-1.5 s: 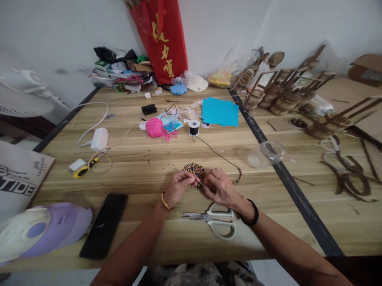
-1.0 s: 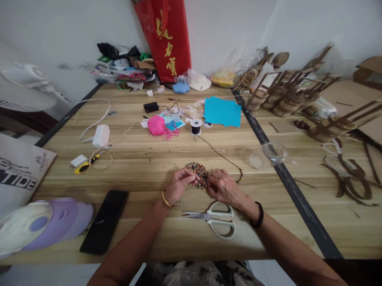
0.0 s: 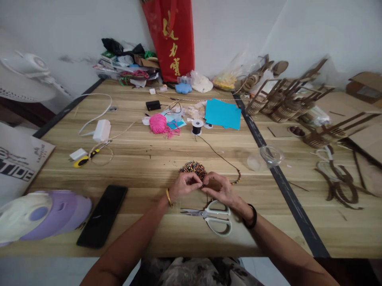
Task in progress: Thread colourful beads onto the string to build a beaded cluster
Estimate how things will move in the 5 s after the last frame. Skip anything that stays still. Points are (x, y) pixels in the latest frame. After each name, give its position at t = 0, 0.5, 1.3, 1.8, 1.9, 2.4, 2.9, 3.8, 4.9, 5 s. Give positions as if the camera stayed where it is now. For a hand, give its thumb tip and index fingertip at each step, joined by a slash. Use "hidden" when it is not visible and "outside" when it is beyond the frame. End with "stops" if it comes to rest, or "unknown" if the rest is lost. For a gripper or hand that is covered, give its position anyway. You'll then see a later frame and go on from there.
right hand: (203, 190)/(204, 185) (203, 187)/(203, 184) (202, 184)/(203, 183) (204, 180)/(204, 181) (203, 181)/(203, 181) (204, 185)/(203, 185) (206, 183)/(205, 183) stops

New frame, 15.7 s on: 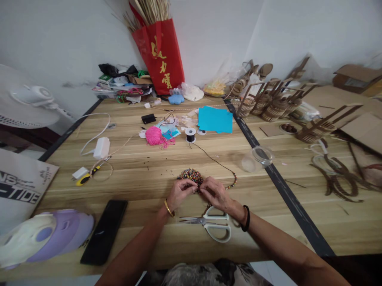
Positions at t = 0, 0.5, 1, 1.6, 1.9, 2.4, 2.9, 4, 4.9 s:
right hand: (202, 190)/(201, 192) (202, 191)/(200, 192) (199, 199)/(192, 194) (202, 191)/(201, 190) (202, 189)/(202, 187) (201, 188)/(200, 189) stops

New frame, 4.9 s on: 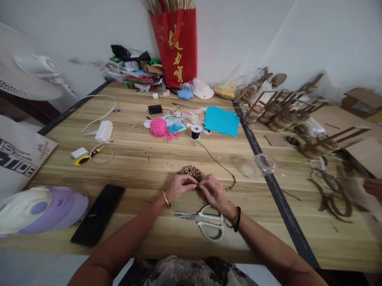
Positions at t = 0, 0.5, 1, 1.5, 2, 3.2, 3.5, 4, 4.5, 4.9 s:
right hand: (201, 186)/(199, 188) (201, 186)/(199, 188) (201, 187)/(199, 188) (200, 187)/(199, 188) (200, 187)/(199, 188) (199, 188)/(199, 189) (199, 190)/(197, 187) (204, 189)/(205, 194) (199, 190)/(199, 189) (199, 188)/(198, 189)

